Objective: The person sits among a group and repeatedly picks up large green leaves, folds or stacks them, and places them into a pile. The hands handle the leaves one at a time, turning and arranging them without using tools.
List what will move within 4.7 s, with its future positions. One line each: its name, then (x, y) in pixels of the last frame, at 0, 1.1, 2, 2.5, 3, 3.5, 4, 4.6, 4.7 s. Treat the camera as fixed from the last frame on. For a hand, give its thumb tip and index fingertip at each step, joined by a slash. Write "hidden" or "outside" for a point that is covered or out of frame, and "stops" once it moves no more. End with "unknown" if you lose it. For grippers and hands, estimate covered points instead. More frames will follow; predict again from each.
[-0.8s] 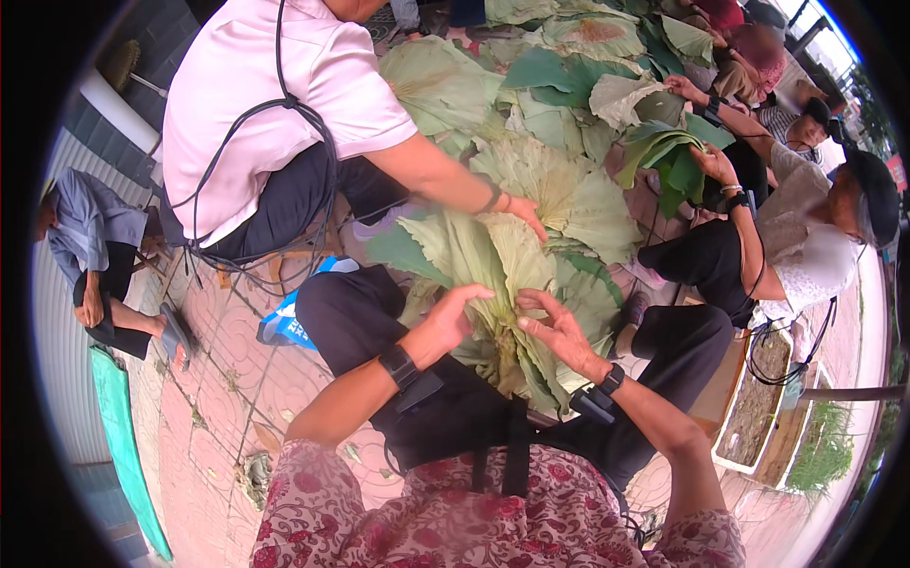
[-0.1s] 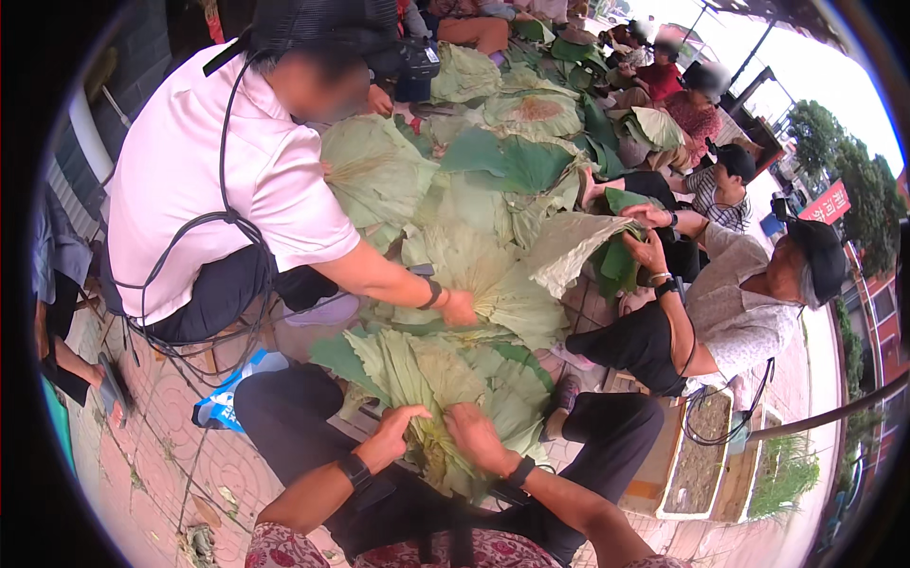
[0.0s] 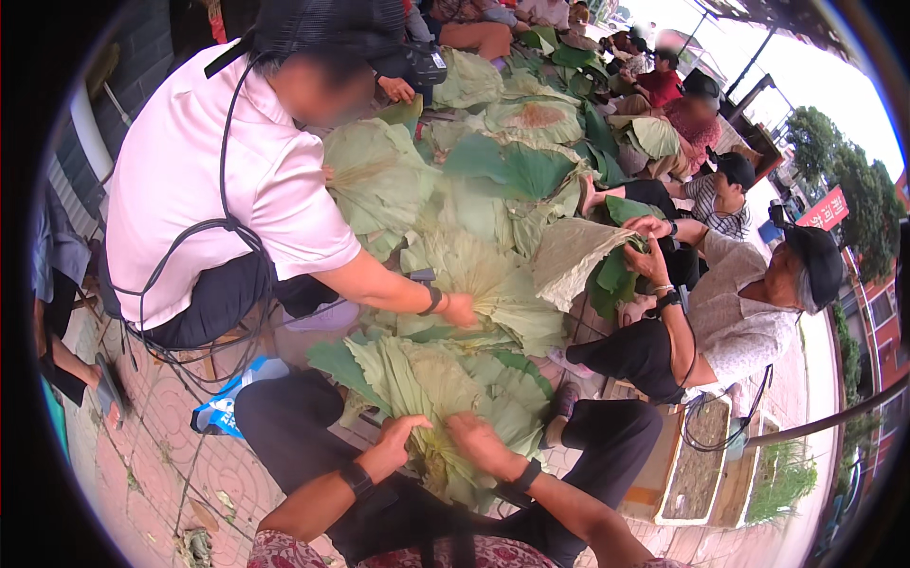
yellowish wrinkled lotus leaf: hidden (521, 209) (466, 301) (466, 301) (466, 301) (466, 301) hidden hidden hidden
smooth green lotus leaf: hidden hidden hidden hidden (478, 405) (503, 324) (446, 283) (460, 302) (461, 297)
right hand: (454, 429)/(452, 421) (570, 211)/(571, 205) (454, 428)/(455, 412) (444, 442)/(447, 425) (451, 425)/(452, 414) (545, 285)/(542, 274) (497, 330)/(485, 320) (501, 349)/(501, 346) (489, 351)/(491, 349)

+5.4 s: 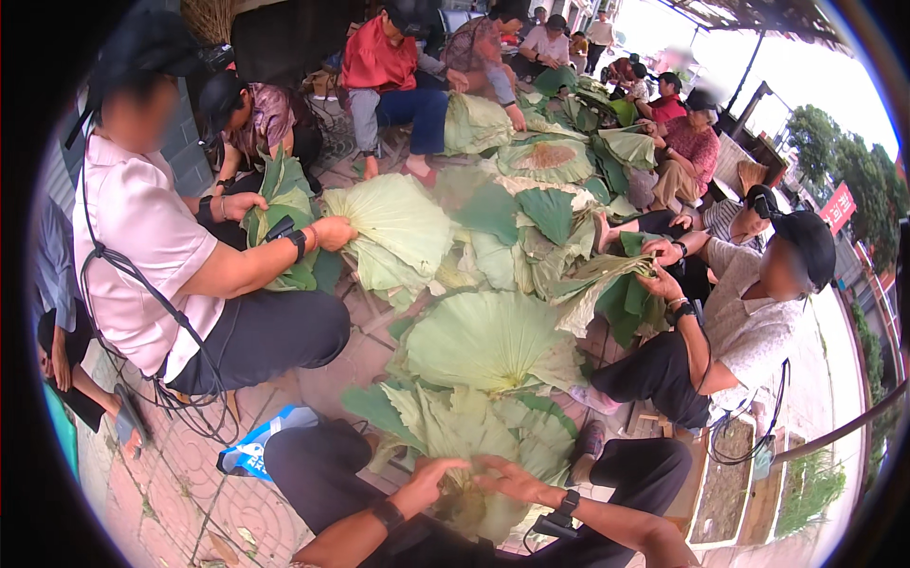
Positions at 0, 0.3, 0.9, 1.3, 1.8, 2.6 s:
bunch of lotus leaves: (462, 443) (467, 442) (465, 453) (463, 461) (468, 471) (470, 448)
dark green lotus leaf: hidden hidden hidden (481, 437) (489, 431) (549, 325)
left hand: (439, 479)/(468, 463) (438, 485)/(466, 467) (445, 495)/(470, 473) (450, 494)/(472, 473) (444, 489)/(465, 469) (470, 477)/(464, 471)
right hand: (474, 480)/(478, 458) (477, 483)/(479, 458) (492, 485)/(481, 459) (496, 466)/(494, 454) (525, 431)/(519, 421) (551, 293)/(555, 289)

